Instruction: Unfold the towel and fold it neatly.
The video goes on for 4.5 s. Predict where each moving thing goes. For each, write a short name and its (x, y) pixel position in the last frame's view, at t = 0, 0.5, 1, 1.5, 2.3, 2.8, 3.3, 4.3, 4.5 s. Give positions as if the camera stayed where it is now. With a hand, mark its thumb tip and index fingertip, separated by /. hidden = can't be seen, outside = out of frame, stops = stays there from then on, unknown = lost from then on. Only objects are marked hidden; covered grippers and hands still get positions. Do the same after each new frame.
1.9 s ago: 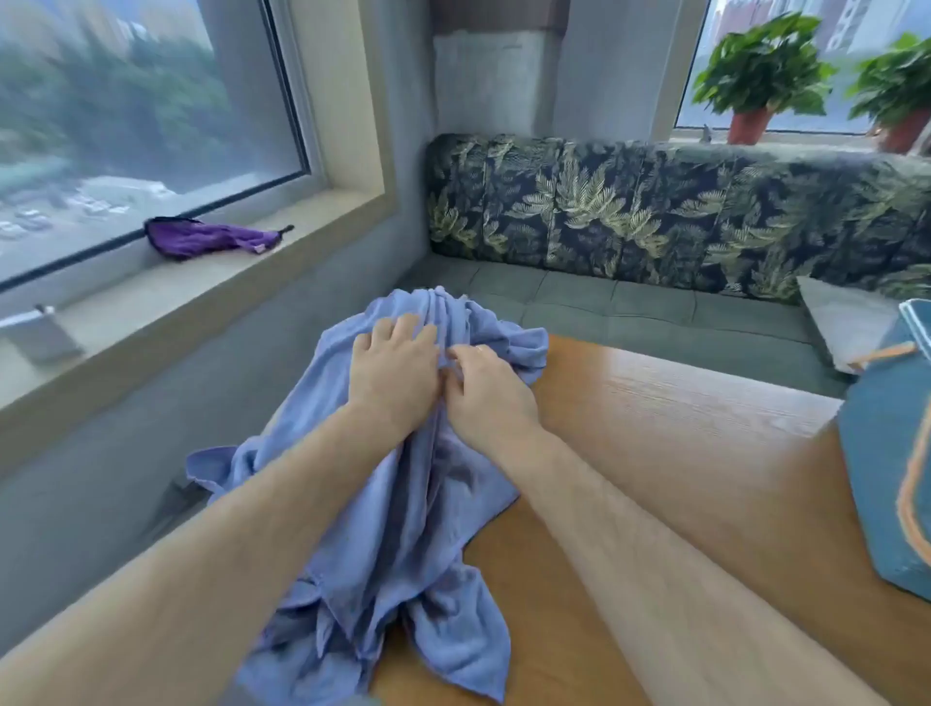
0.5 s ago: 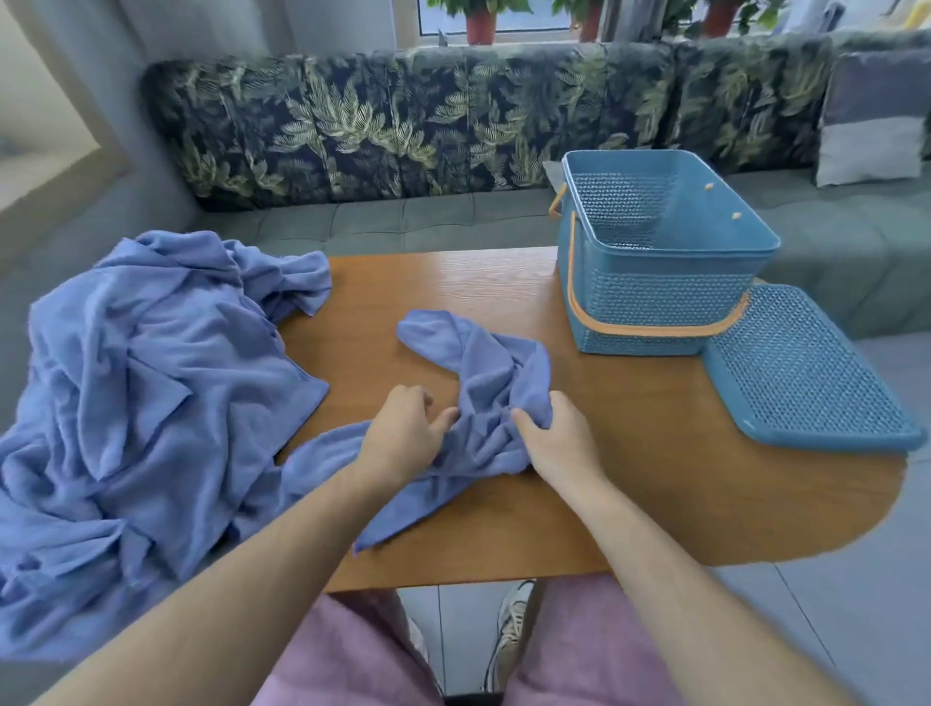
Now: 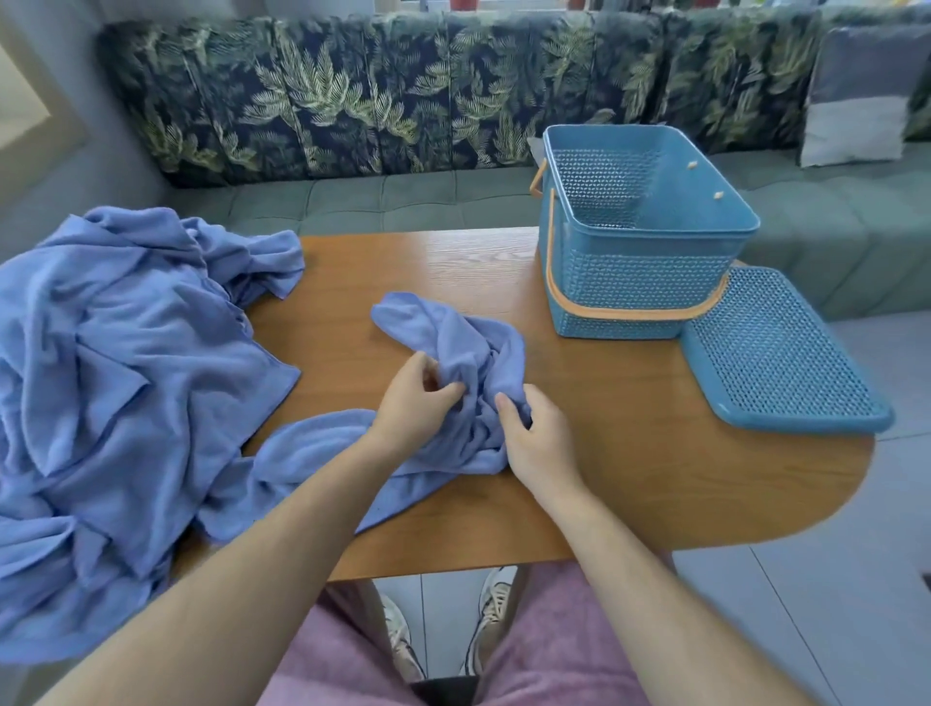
blue yoga fitness towel: (463, 400) (418, 327) (396, 273) (408, 329) (423, 361) (425, 369) (434, 373) (442, 463) (440, 463)
left hand: (460, 385)/(439, 388) (296, 206)/(275, 227) (193, 183)/(123, 131) (257, 165)/(223, 148) (330, 403)/(321, 399) (325, 431)/(321, 418) (420, 399)/(408, 365) (379, 363)/(376, 356) (358, 374)/(352, 369)
right hand: (502, 399)/(519, 425) (537, 204)/(541, 224) (604, 123)/(581, 86) (547, 151)/(535, 121) (529, 395)/(534, 392) (546, 416)/(533, 411) (459, 394)/(469, 357) (504, 368)/(504, 358) (514, 365)/(519, 363)

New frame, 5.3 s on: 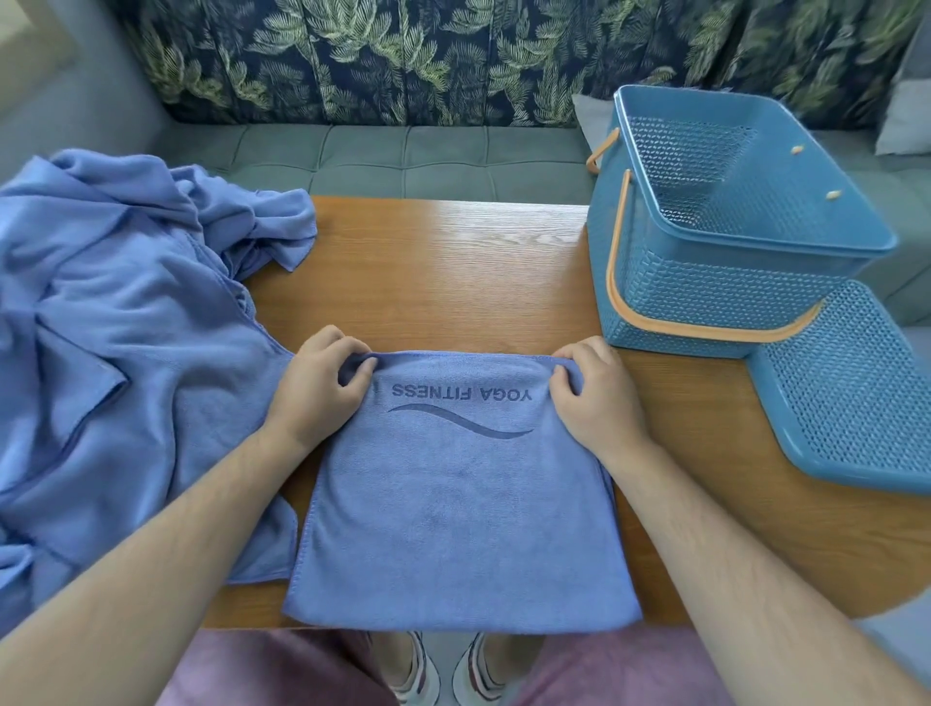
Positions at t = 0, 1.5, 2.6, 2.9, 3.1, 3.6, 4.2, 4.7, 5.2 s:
blue yoga fitness towel: (463, 488) (444, 406) (455, 372) (461, 422) (464, 451) (458, 397) stops
left hand: (369, 362)/(368, 360) (109, 83)/(105, 102) (333, 435)/(331, 444) (321, 455)/(320, 465) (322, 436)/(324, 446) (341, 339)/(338, 351) (412, 373)/(410, 348) (392, 381)/(395, 344) (401, 385)/(423, 357)
right hand: (564, 370)/(556, 365) (805, 152)/(811, 148) (584, 452)/(572, 443) (608, 468)/(598, 466) (619, 454)/(610, 450) (571, 339)/(569, 350) (495, 367)/(500, 324) (517, 384)/(535, 347) (452, 412)/(470, 396)

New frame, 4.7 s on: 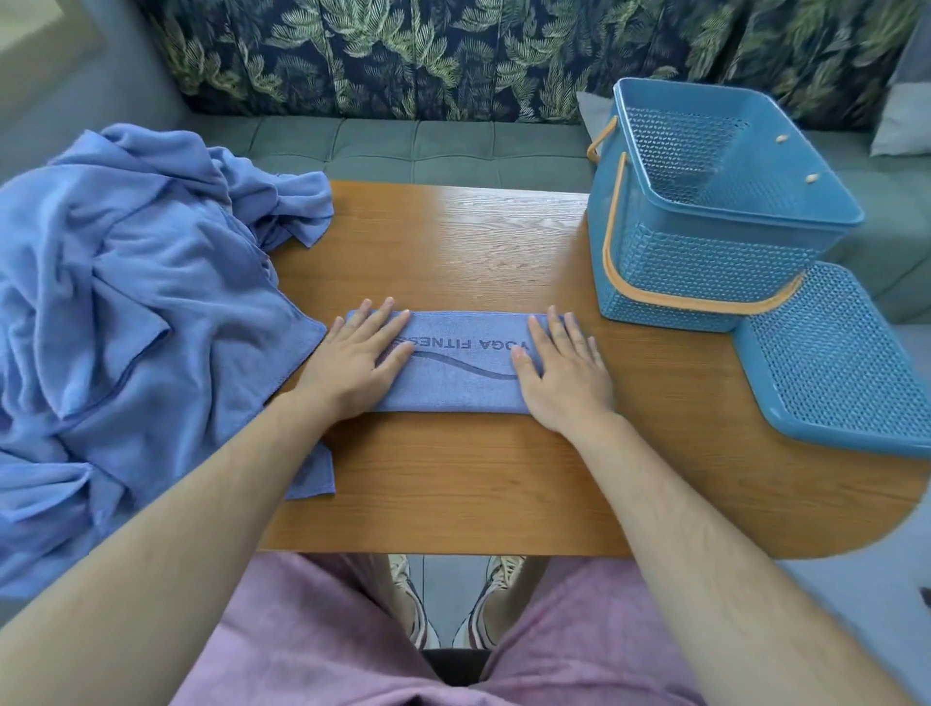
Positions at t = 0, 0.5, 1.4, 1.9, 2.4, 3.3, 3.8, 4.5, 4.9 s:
blue yoga fitness towel: (460, 361) (462, 359) (468, 383) (471, 396) (481, 414) (498, 365) (459, 334) (398, 227) (388, 226)
left hand: (404, 345)/(406, 313) (412, 348)/(432, 325) (440, 472)/(450, 436) (403, 478)/(405, 467) (428, 400)/(439, 386) (495, 365)/(487, 330) (465, 342)/(460, 302) (399, 233)/(402, 209) (334, 198)/(336, 171)
right hand: (519, 349)/(536, 318) (460, 370)/(476, 358) (521, 485)/(500, 456) (527, 473)/(516, 454) (551, 434)/(517, 437) (530, 352)/(520, 325) (477, 341)/(485, 308) (413, 237)/(420, 216) (352, 200)/(345, 159)

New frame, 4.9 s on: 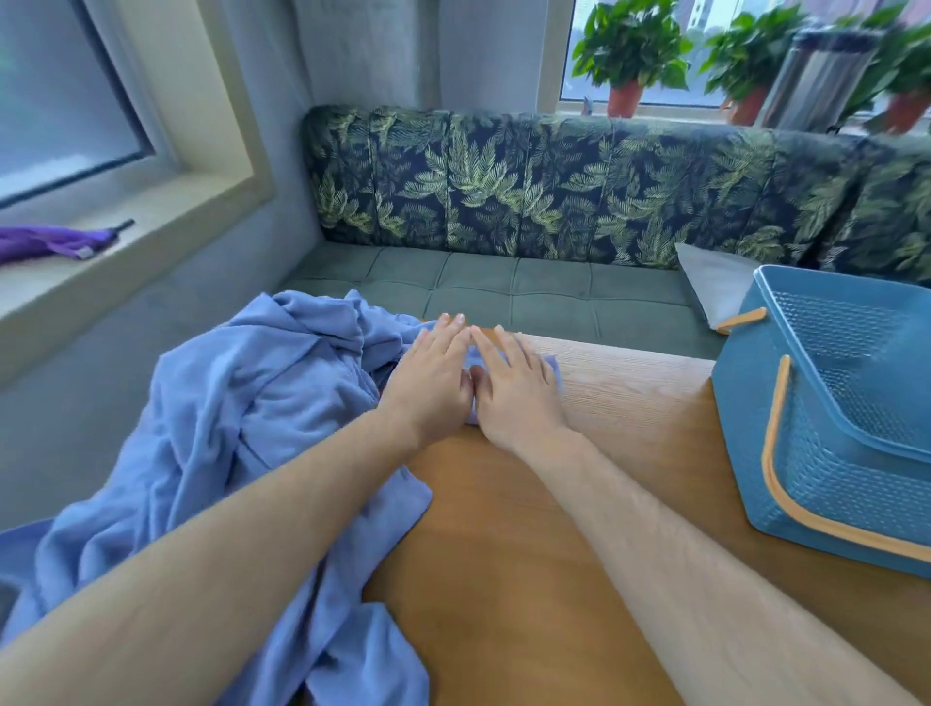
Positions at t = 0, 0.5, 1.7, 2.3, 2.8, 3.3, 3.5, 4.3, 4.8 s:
blue yoga fitness towel: hidden (253, 397) (599, 568) (657, 654) (667, 657) (667, 669) (644, 629) (619, 540) (641, 591)
left hand: (463, 368)/(465, 337) (211, 372)/(220, 371) (615, 486)/(606, 475) (599, 605)/(566, 608) (539, 608)/(552, 613) (571, 577)/(557, 593) (512, 454)/(503, 477) (425, 299)/(442, 291) (450, 316)/(442, 258)
right hand: (479, 370)/(476, 329) (293, 396)/(294, 363) (745, 502)/(723, 481) (705, 619)/(755, 669) (770, 641)/(764, 640) (763, 594)/(763, 630) (830, 540)/(822, 551) outside/(926, 354) outside

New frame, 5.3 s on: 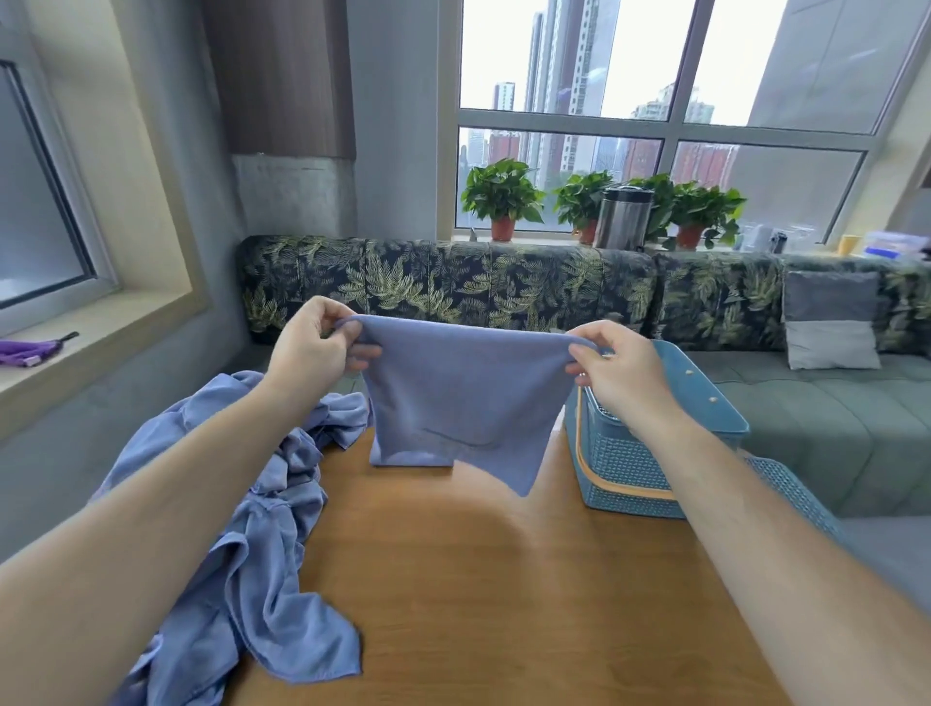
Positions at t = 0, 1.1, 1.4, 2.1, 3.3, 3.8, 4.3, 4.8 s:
blue yoga fitness towel: (465, 396) (466, 551) (468, 576) (484, 628) (477, 625) stops
left hand: (351, 326)/(353, 325) (424, 595)/(419, 566) (466, 634)/(451, 577) (475, 540)/(464, 533) (438, 521)/(427, 510) (409, 518)/(390, 523) (405, 507)/(405, 508) (406, 507)/(404, 502)
right hand: (579, 348)/(567, 343) (517, 598)/(520, 573) (489, 633)/(502, 575) (529, 517)/(535, 516) (523, 530)/(516, 518) (532, 533)/(531, 522) (551, 519)/(556, 525) (552, 515)/(551, 512)

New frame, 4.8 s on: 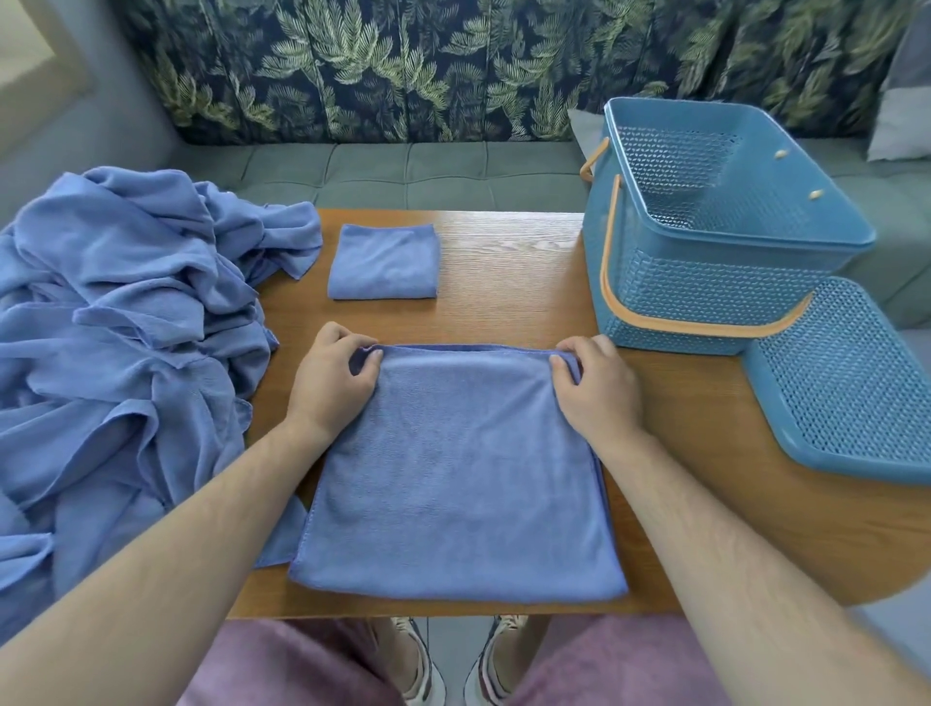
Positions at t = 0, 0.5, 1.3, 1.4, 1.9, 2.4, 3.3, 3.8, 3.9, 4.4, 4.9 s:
blue yoga fitness towel: (461, 472) (459, 453) (423, 479) (436, 483) (456, 303) (464, 444) (477, 399) (477, 397) (476, 400) (472, 403) (451, 415)
left hand: (377, 351)/(375, 346) (354, 320)/(350, 323) (133, 316)/(93, 300) (109, 294)/(67, 278) (245, 199)/(225, 183) (343, 495)/(327, 493) (375, 342)/(369, 348) (469, 389)/(465, 354) (446, 385)/(440, 349) (420, 390)/(442, 363) (434, 497)/(442, 443)
right hand: (560, 357)/(559, 353) (580, 332)/(577, 336) (752, 296)/(779, 314) (805, 249)/(825, 273) (700, 174)/(691, 178) (613, 493)/(616, 500) (589, 347)/(594, 359) (483, 385)/(490, 352) (509, 388)/(522, 352) (461, 417)/(484, 393) (463, 508)/(460, 453)

